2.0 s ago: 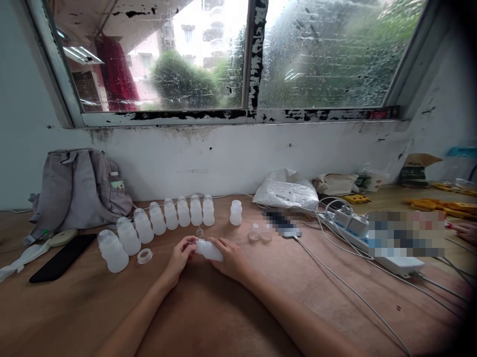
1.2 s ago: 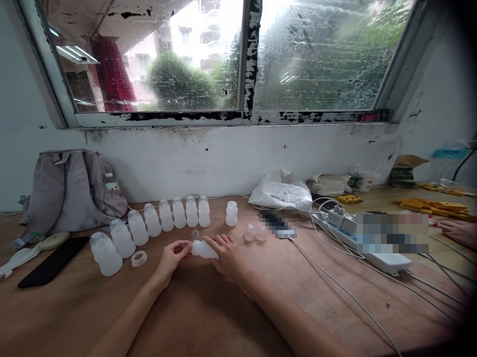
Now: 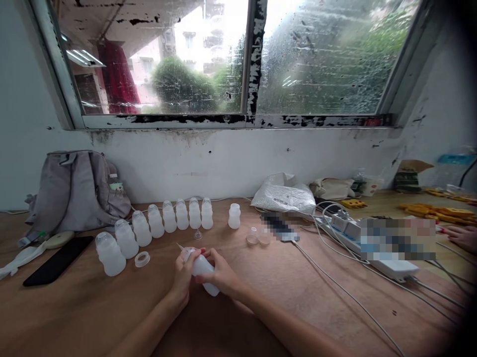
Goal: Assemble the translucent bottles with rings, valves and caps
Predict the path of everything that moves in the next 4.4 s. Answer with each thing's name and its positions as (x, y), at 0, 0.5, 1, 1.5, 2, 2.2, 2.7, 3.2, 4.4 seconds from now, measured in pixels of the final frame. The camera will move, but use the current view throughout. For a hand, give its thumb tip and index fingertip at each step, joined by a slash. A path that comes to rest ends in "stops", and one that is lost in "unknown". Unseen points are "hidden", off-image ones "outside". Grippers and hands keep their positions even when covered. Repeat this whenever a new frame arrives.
translucent bottle: (205, 274) (200, 279) (205, 263) (195, 262) (207, 259) (209, 260) (209, 262) (207, 264) (220, 220)
bottle ring with clear valve: (189, 255) (183, 258) (197, 242) (195, 238) (217, 248) (219, 252) (220, 253) (217, 254) (220, 210)
clear dome cap: (252, 239) (252, 239) (252, 239) (251, 237) (228, 234) (226, 242) (224, 251) (221, 252) (220, 207)
left hand: (200, 249)/(199, 251) (196, 253)/(194, 259) (201, 246)/(206, 243) (195, 242)/(201, 248) (216, 267)/(210, 251) (217, 269)/(212, 252) (217, 273)/(212, 256) (216, 270)/(211, 258) (191, 252)/(186, 239)
right hand: (198, 278)/(201, 260) (193, 287)/(197, 265) (207, 248)/(202, 250) (249, 232)/(247, 226) (234, 225)/(234, 232) (228, 229)/(234, 238) (226, 238)/(224, 249) (223, 238)/(221, 247) (219, 232)/(222, 225)

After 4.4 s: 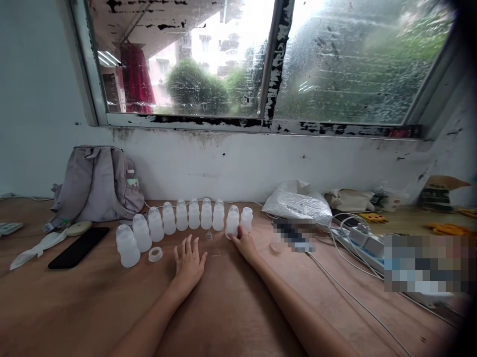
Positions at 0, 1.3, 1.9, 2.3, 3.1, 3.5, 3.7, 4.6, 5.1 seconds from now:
translucent bottle: (247, 219) (247, 219) (247, 219) (247, 219) (247, 219) (247, 219) (247, 219) (246, 220) (238, 229)
white screw ring: (156, 254) (196, 252) (209, 260) (210, 258) (218, 258) (219, 261) (221, 260) (205, 243) (201, 240)
clear nipple valve: (209, 235) (210, 248) (218, 256) (217, 256) (219, 256) (220, 259) (221, 258) (199, 243) (196, 241)
left hand: (203, 251)/(198, 239) (203, 255)/(196, 244) (213, 266)/(211, 256) (208, 251)/(209, 255) (215, 266)/(219, 255) (216, 272)/(221, 257) (218, 268)/(222, 256) (202, 240)/(202, 242) (198, 238)/(201, 241)
right hand: (230, 234)/(233, 228) (217, 255)/(208, 252) (227, 259)/(218, 255) (226, 262)/(215, 250) (221, 259)/(221, 256) (223, 259)/(222, 255) (225, 257)/(223, 253) (243, 227)/(252, 220) (237, 237)/(241, 224)

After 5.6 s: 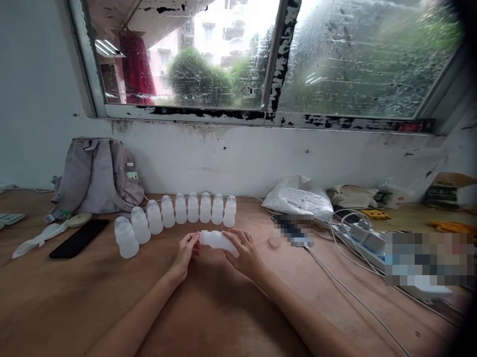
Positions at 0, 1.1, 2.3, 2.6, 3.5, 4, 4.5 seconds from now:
translucent bottle: (221, 242) (222, 245) (222, 250) (222, 247) (224, 253) (209, 245) (209, 243)
white screw ring: (203, 238) (203, 240) (206, 236) (204, 238) (205, 243) (198, 229) (216, 228)
clear nipple valve: (198, 238) (197, 238) (201, 231) (197, 234) (199, 239) (194, 224) (220, 222)
left hand: (199, 233)/(202, 238) (199, 235)/(198, 229) (201, 234)/(205, 232) (203, 234)/(208, 233) (207, 241)/(209, 237) (208, 239)/(211, 236) (211, 241)/(207, 235)
right hand: (228, 249)/(222, 233) (224, 251)/(223, 239) (226, 243)/(223, 248) (222, 254)/(222, 240) (228, 242)/(224, 251) (229, 240)/(223, 241) (266, 228)/(269, 225)

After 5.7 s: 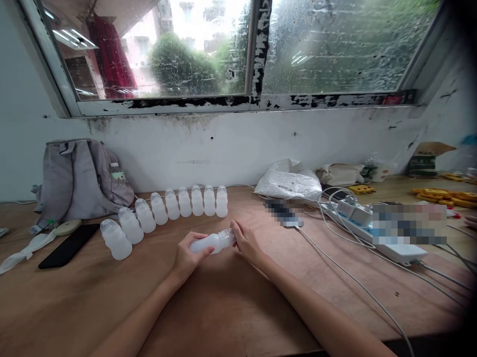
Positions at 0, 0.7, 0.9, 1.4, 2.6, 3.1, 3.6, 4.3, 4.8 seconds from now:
translucent bottle: (206, 244) (207, 250) (209, 251) (221, 244) (234, 206) stops
white screw ring: (224, 238) (225, 243) (226, 243) (230, 229) (235, 195) stops
clear nipple valve: (230, 236) (231, 241) (232, 241) (233, 224) hidden hidden hidden hidden hidden
clear dome cap: (230, 236) (230, 241) (230, 242) (232, 225) (234, 191) stops
translucent bottle: (117, 242) (117, 242) (117, 242) (117, 242) (117, 242) (117, 242) (117, 242) (113, 237) (204, 246)
clear dome cap: (109, 227) (109, 227) (109, 227) (109, 227) (109, 227) (109, 227) (109, 227) (109, 224) (219, 240)
white screw ring: (111, 232) (111, 232) (111, 232) (111, 232) (111, 232) (111, 232) (111, 232) (110, 229) (214, 242)
left hand: (212, 247)/(207, 239) (215, 252)/(208, 245) (216, 253)/(209, 247) (218, 256)/(217, 236) (216, 256)/(208, 237) (199, 242)/(196, 231) (190, 237)/(191, 235) (123, 238)/(110, 238) (207, 253)/(205, 238)
right hand: (233, 222)/(233, 236) (238, 227)/(234, 241) (239, 229)/(234, 244) (235, 216)/(232, 222) (231, 216)/(235, 204) (262, 218)/(270, 214) (242, 232)/(241, 232) (242, 235)/(239, 236) (222, 229)/(220, 238)

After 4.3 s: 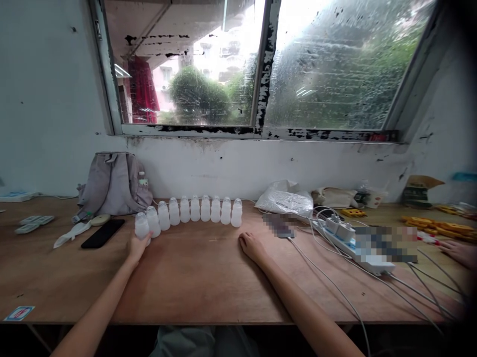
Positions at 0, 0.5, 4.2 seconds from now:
translucent bottle: (142, 228) (211, 242) hidden
clear dome cap: (141, 217) (223, 237) (224, 228)
white screw ring: (141, 221) (219, 239) hidden
left hand: (151, 229)/(140, 228) (214, 247)/(212, 235) unknown
right hand: (242, 239)/(240, 240) (226, 229)/(224, 237) (222, 231)/(226, 227)

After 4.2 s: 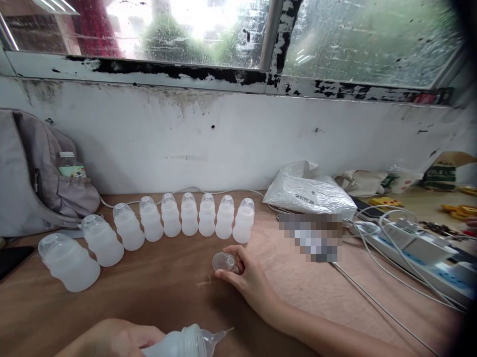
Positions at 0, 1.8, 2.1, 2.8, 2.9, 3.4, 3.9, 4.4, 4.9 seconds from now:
translucent bottle: hidden hidden hidden (168, 328) (170, 329) (173, 318) (0, 326) (20, 314) (5, 326)
white screw ring: hidden (220, 334) (207, 334) (207, 308) (209, 306) (211, 287) (209, 299) (208, 300) (192, 285)
clear nipple valve: hidden (234, 329) (229, 319) (219, 296) (219, 298) (221, 285) (219, 295) (218, 297) (202, 284)
right hand: (219, 270)/(225, 257) outside/(210, 327) outside/(202, 337) (225, 299)/(222, 284) (225, 284)/(221, 293) (226, 283)/(227, 279) (221, 292)/(223, 290) (221, 290)/(223, 292) (205, 280)/(205, 286)

